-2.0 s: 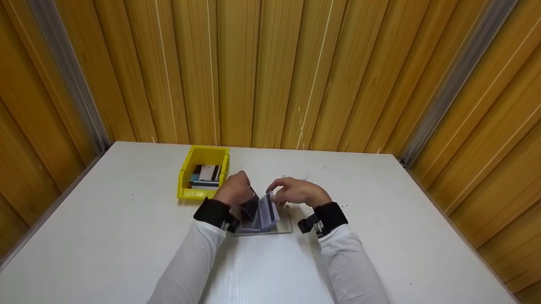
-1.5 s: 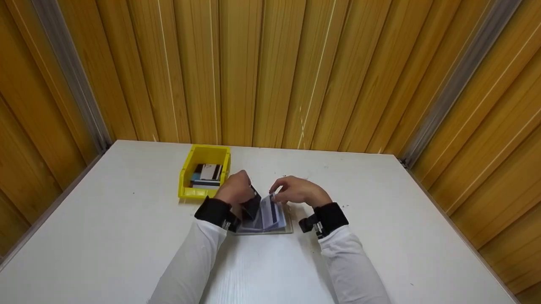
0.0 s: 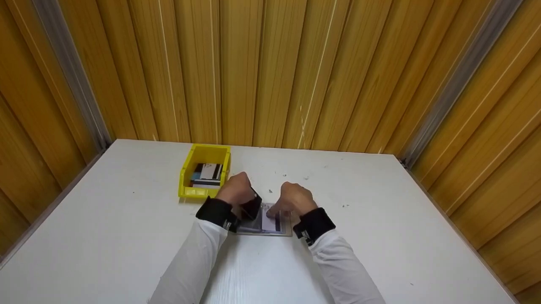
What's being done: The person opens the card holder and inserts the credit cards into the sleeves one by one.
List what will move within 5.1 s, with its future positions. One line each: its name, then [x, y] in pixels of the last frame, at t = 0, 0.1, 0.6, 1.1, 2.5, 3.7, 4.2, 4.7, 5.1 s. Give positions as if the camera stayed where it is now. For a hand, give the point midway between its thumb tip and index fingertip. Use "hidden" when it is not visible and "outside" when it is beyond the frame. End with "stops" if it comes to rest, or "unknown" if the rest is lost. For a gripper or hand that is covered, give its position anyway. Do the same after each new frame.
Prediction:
right hand: [280, 217] [279, 217] [276, 217] [276, 218] [282, 205] [286, 205] [284, 204] [284, 205] [268, 208]

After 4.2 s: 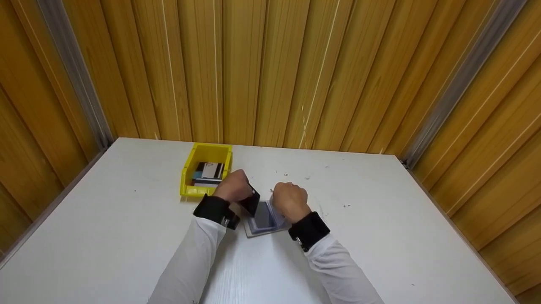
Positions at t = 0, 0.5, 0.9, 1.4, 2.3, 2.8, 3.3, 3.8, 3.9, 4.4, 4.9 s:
black credit card: [250, 201] [250, 200] [249, 200] [248, 196] [261, 204] [262, 205] [263, 208] [267, 212] stops
left hand: [252, 196] [252, 195] [252, 196] [249, 191] [263, 200] [263, 200] [264, 201] [267, 209] [267, 210] [270, 207] [266, 210]
right hand: [285, 203] [285, 205] [270, 207] [273, 212] [291, 212] [292, 208] [296, 209] stops

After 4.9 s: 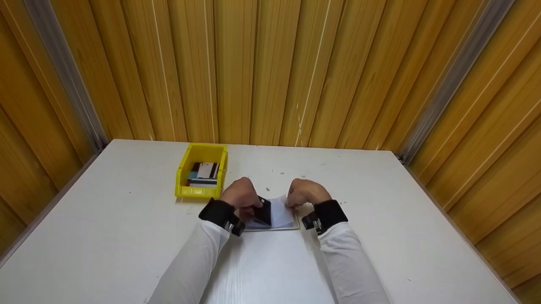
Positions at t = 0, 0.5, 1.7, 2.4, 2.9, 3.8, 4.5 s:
black credit card: [262, 211] [267, 211] [271, 212] [273, 212] [273, 213] [279, 214] [280, 213]
left hand: [262, 209] [268, 207] [264, 204] [266, 210] [267, 209] [274, 210] [274, 212]

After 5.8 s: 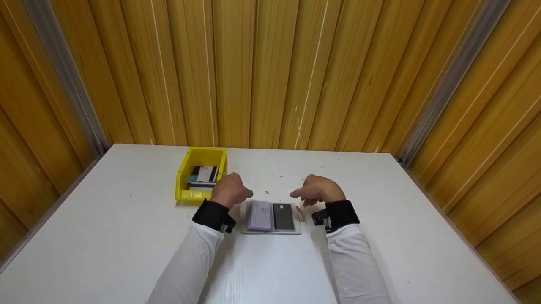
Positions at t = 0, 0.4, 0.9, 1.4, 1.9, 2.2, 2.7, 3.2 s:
left hand: [251, 197] [256, 206] [254, 205] [251, 198] [273, 197] [283, 206] [279, 213] [276, 214]
right hand: [302, 203] [300, 216] [307, 216] [300, 214] [294, 215] [294, 216] [291, 214] [280, 215]

